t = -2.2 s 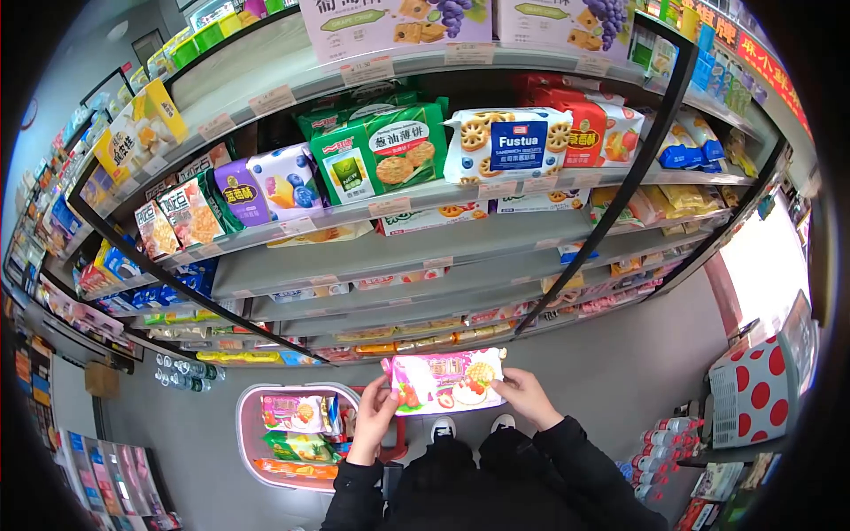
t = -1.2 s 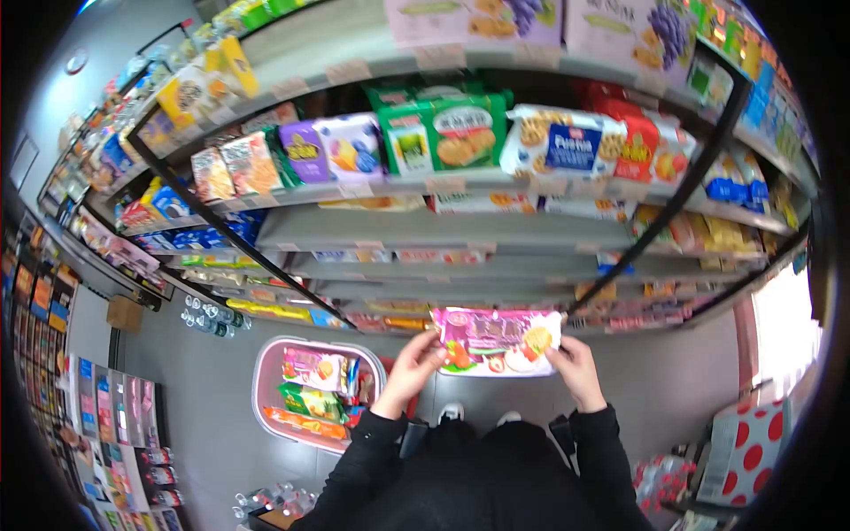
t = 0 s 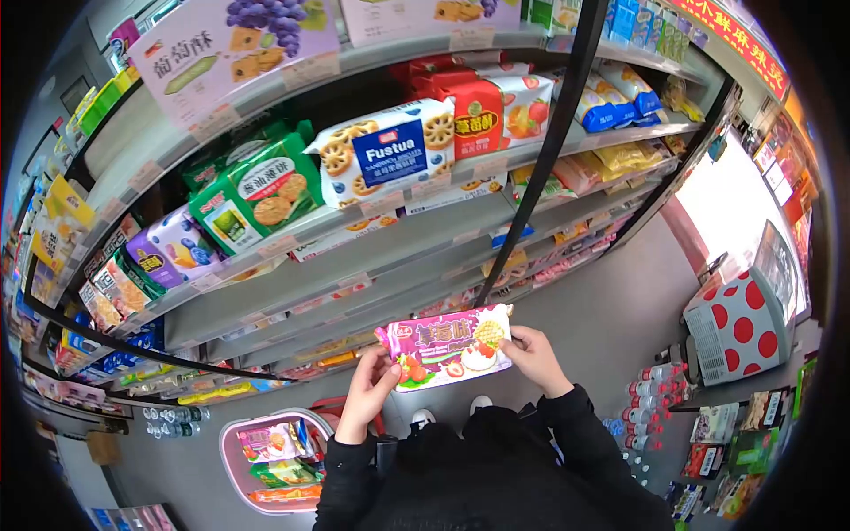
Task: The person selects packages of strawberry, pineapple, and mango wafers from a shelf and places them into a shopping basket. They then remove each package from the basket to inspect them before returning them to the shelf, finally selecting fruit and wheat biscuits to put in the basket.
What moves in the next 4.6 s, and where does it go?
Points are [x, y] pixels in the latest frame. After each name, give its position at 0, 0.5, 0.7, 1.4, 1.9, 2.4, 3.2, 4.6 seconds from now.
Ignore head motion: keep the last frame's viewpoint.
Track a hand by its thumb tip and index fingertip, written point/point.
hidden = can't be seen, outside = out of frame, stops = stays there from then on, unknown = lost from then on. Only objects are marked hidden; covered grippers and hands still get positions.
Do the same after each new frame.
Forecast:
pink strawberry biscuit package: [449, 348] [476, 339] [478, 338] [506, 335] [540, 327] [527, 320] [465, 293] [484, 310]
left hand: [398, 369]/[392, 351] [427, 362]/[420, 345] [429, 363]/[423, 346] [461, 363]/[451, 340] [493, 353]/[483, 332] [482, 351]/[466, 329] [416, 326]/[403, 301] [439, 333]/[433, 317]
right hand: [501, 343]/[495, 337] [529, 333]/[522, 326] [533, 328]/[525, 323] [556, 327]/[550, 321] [584, 320]/[577, 314] [575, 308]/[564, 299] [518, 281]/[509, 270] [529, 302]/[523, 297]

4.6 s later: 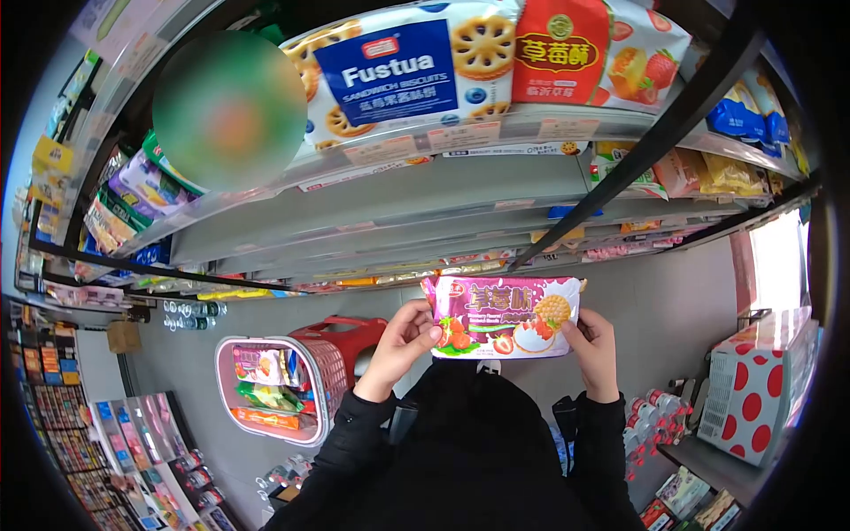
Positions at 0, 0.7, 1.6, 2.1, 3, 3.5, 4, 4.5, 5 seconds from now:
pink strawberry biscuit package: [505, 317] [476, 351] [488, 364] [457, 366] [448, 373] [467, 366] [491, 355] [494, 341] [482, 349]
left hand: [438, 332]/[438, 306] [417, 370]/[416, 348] [440, 386]/[436, 367] [415, 381]/[412, 364] [406, 379]/[407, 366] [427, 368]/[427, 356] [454, 365]/[453, 353] [463, 353]/[458, 343] [456, 360]/[453, 351]
right hand: [565, 325]/[561, 313] [535, 351]/[531, 342] [535, 364]/[533, 356] [497, 370]/[497, 364] [485, 386]/[488, 378] [500, 377]/[503, 373] [524, 362]/[527, 358] [523, 344]/[525, 340] [510, 351]/[513, 347]

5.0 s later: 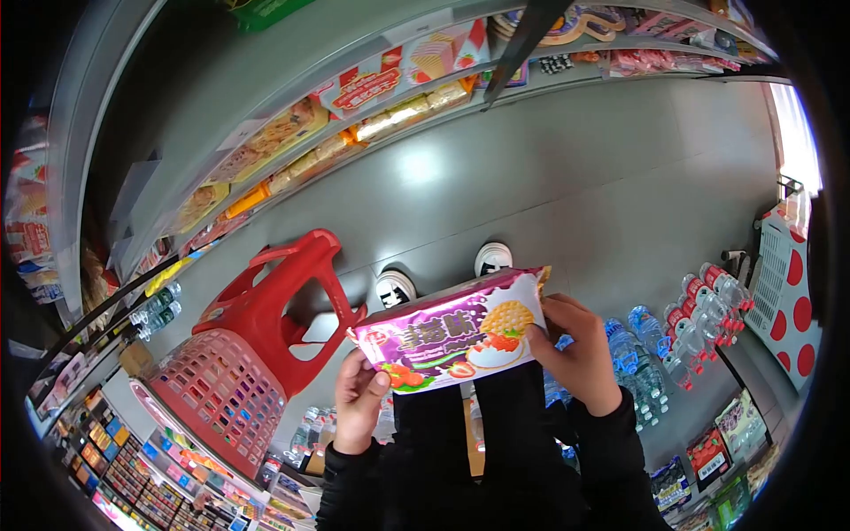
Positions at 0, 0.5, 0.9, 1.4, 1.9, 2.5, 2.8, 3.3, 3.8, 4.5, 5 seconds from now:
pink strawberry biscuit package: [452, 333] [396, 364] [319, 416] [248, 478] [236, 469] [200, 452] [195, 447] [243, 461] [347, 489] [413, 391] [375, 223]
left hand: [389, 377]/[382, 342] [331, 398]/[326, 366] [245, 451]/[237, 417] [186, 503]/[170, 477] [170, 504]/[155, 470] [147, 493]/[136, 462] [147, 488]/[135, 459] [167, 498]/[153, 467] [252, 501]/[233, 466] [306, 423]/[303, 382] [281, 262]/[270, 231]
right hand: [530, 333]/[536, 316] [469, 364]/[469, 348] [387, 432]/[382, 415] [273, 520]/[267, 507] [254, 518]/[251, 496] [196, 483]/[198, 463] [190, 477]/[191, 457] [257, 497]/[256, 476] outside [528, 429]/[536, 409] [451, 241]/[448, 215]

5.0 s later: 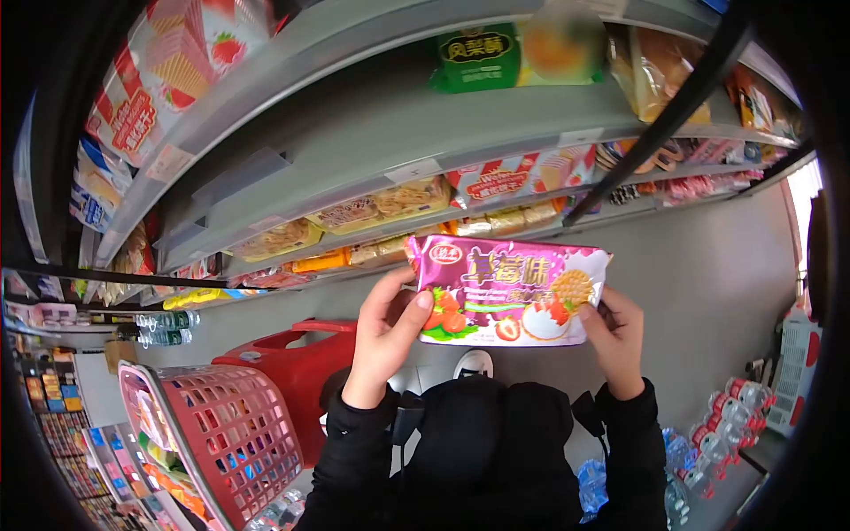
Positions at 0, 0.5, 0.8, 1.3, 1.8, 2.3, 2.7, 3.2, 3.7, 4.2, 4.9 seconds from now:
pink strawberry biscuit package: [509, 292] [496, 252] [360, 141] [364, 124] [362, 123] [351, 135] stops
left hand: [428, 298]/[420, 267] [408, 277]/[396, 243] [272, 195]/[266, 169] [289, 168]/[289, 154] [285, 176]/[270, 161] [300, 194]/[253, 165] [347, 289]/[344, 270] [435, 344]/[439, 320] outside [130, 493]/[128, 478] [125, 401]/[136, 402]
right hand: [581, 310]/[579, 289] [566, 273]/[569, 241] [449, 144]/[459, 114] [432, 119]/[437, 99] [420, 133]/[434, 87] [450, 143]/[466, 77] [511, 246]/[511, 211] [529, 369]/[522, 357] outside outside/[162, 530] [159, 429]/[165, 414]

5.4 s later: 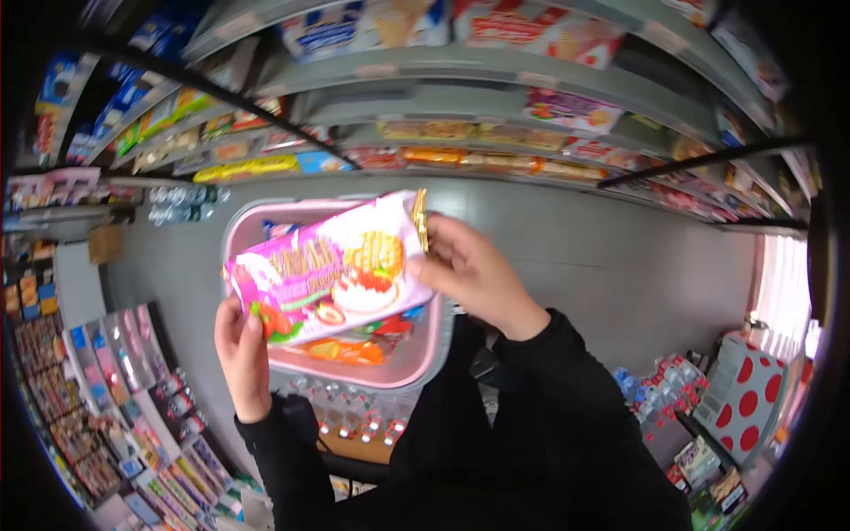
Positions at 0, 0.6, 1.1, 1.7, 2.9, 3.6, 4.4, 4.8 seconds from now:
pink strawberry biscuit package: [328, 269] [610, 308] [599, 153] [583, 120] [574, 116] [570, 116] [569, 107] [569, 107]
left hand: [253, 316]/[251, 299] [566, 304]/[560, 289] [564, 155]/[559, 146] [547, 110]/[544, 108] [547, 109]/[538, 95] [540, 110]/[528, 91] [565, 345]/[562, 317] [399, 384]/[390, 359]
right hand: [411, 268]/[402, 232] [644, 327]/[647, 308] [632, 177]/[633, 170] [616, 132]/[613, 126] [604, 120]/[606, 114] [603, 125]/[605, 113] [591, 310]/[593, 270] [522, 370]/[513, 345]

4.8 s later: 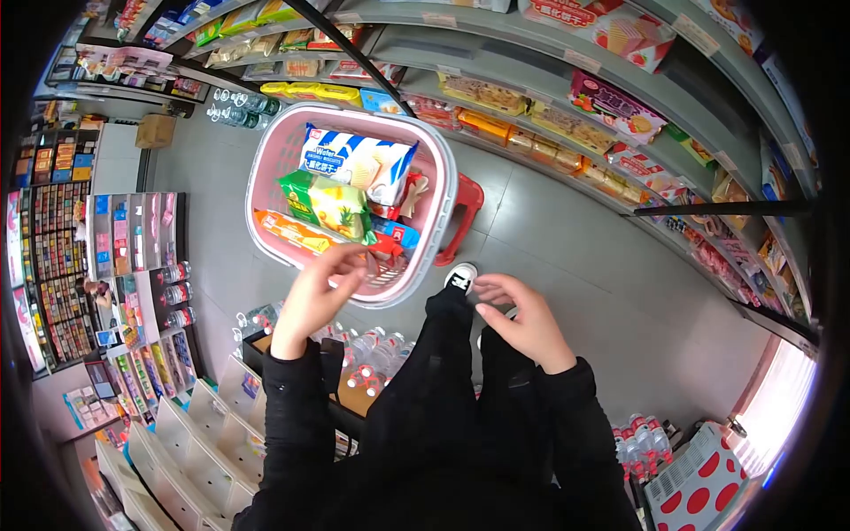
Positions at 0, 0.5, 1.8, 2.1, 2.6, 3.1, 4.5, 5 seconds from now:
green pineapple cake package: [325, 203] [323, 202] [546, 238] [635, 268] [691, 195] [698, 166] [691, 160] [691, 160]
left hand: [361, 276]/[363, 249] [275, 196]/[272, 175] [485, 202]/[482, 180] [622, 230]/[618, 221] [683, 176]/[680, 174] [690, 164]/[694, 155] [570, 322]/[573, 308] [431, 341]/[432, 316]
right hand: [483, 310]/[482, 281] [351, 221]/[368, 201] [614, 293]/[620, 255] [670, 318]/[672, 308] [714, 233]/[718, 228] [719, 193]/[729, 187] [606, 349]/[606, 334] [508, 364]/[506, 342]

